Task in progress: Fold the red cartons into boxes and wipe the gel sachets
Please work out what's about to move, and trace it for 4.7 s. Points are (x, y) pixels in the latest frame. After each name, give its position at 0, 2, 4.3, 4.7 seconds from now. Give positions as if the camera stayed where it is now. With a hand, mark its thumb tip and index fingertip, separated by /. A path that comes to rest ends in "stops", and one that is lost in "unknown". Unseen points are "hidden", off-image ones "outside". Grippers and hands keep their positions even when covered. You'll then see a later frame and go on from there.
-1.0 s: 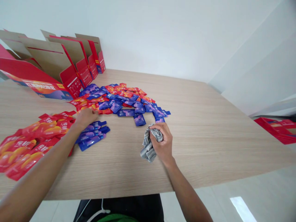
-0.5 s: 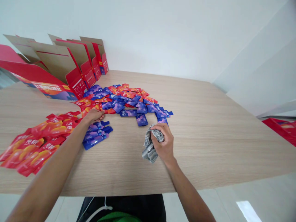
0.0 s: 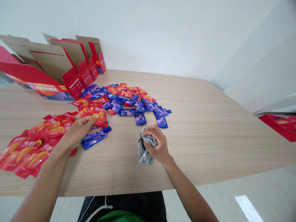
grey striped cloth: (146, 148) (134, 161) (136, 159) (134, 164)
red gel sachet: hidden (123, 149) (123, 157) (119, 155)
right hand: (143, 139)/(140, 137) (128, 155)/(124, 153) (130, 152)/(126, 149) (128, 160)/(123, 158)

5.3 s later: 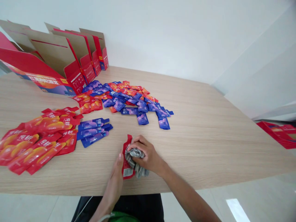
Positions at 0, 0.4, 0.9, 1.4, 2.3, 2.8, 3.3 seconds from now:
grey striped cloth: (137, 161) (137, 159) (150, 143) stops
red gel sachet: (127, 157) (129, 157) (132, 159) (101, 148) (95, 143) stops
right hand: (131, 155)/(127, 152) (131, 152)/(127, 150) (151, 133)/(148, 131) stops

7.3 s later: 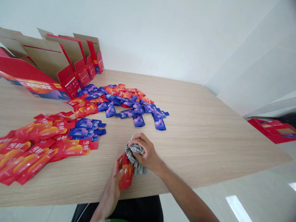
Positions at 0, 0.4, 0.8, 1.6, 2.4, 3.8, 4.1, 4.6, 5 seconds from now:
grey striped cloth: (136, 156) (132, 165) (136, 156) (136, 156) (134, 158) (129, 170) (137, 156) (139, 152) (145, 147)
red gel sachet: hidden (123, 162) (128, 167) (117, 158) hidden (123, 156) (128, 169) (124, 148) (124, 147)
right hand: (131, 151)/(128, 148) (125, 162)/(122, 159) (134, 148)/(130, 147) (133, 156)/(129, 151) (128, 153)/(126, 150) (121, 172)/(120, 165) (131, 151)/(129, 147) (136, 145)/(134, 143) (145, 137)/(143, 135)

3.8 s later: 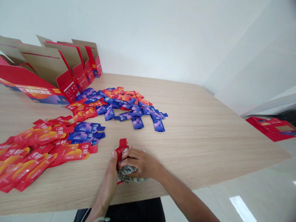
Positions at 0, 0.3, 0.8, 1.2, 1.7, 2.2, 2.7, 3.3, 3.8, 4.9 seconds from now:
grey striped cloth: (129, 173) (136, 158) (138, 154) (144, 149) (145, 148) (145, 148) (145, 149) (145, 149) (146, 150) (137, 158)
red gel sachet: (122, 159) (127, 172) (123, 151) (123, 150) (104, 134) (92, 135) (84, 137) stops
blue gel sachet: (109, 113) (109, 113) (109, 113) (109, 113) (109, 113) (109, 113) (109, 112) (111, 114) (115, 116) (121, 147)
left hand: (117, 150)/(126, 152) (123, 154)/(131, 154) (122, 154)/(123, 145) (128, 156)/(135, 148) (98, 140)/(104, 133) (87, 137)/(91, 133) (111, 118)/(111, 111) (112, 122)/(114, 116) (110, 126)/(114, 116) unknown
right hand: (121, 175)/(120, 168) (130, 153)/(128, 150) (136, 147)/(133, 146) (144, 139)/(142, 137) (145, 139)/(142, 137) (144, 139)/(142, 138) (143, 140)/(141, 138) (144, 139)/(142, 138) (145, 139)/(143, 138) (131, 152)/(128, 150)

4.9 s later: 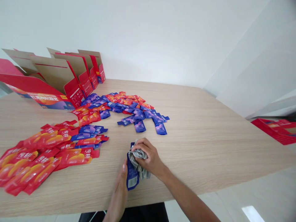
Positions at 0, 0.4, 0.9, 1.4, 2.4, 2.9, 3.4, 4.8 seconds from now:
grey striped cloth: (139, 162) (134, 169) (132, 176) (138, 165) (133, 174) (133, 177) (146, 153) (147, 152)
blue gel sachet: (124, 150) (127, 165) (125, 158) (131, 167) (125, 159) (124, 157) (133, 164) (102, 149)
right hand: (134, 155)/(131, 153) (127, 166)/(124, 163) (124, 176)/(122, 171) (131, 159)/(128, 157) (126, 171)/(123, 168) (126, 175)/(123, 171) (146, 142)/(142, 141) (146, 141)/(143, 139)

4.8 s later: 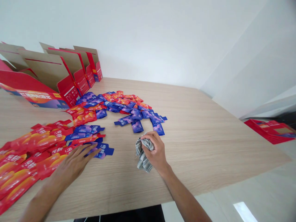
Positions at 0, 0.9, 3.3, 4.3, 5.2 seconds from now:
grey striped cloth: (144, 154) (146, 152) (132, 169) (131, 174) (136, 162)
blue gel sachet: (98, 150) (87, 147) (84, 149) stops
red gel sachet: (89, 117) (89, 117) (127, 166) (122, 165) (128, 166)
left hand: (82, 158)/(99, 150) (89, 153)/(97, 146) (123, 162)/(126, 161) (117, 159)/(122, 158) (121, 156)/(126, 156)
right hand: (144, 142)/(140, 140) (145, 141)/(142, 139) (123, 165)/(122, 163) (122, 173)/(120, 170) (129, 156)/(126, 153)

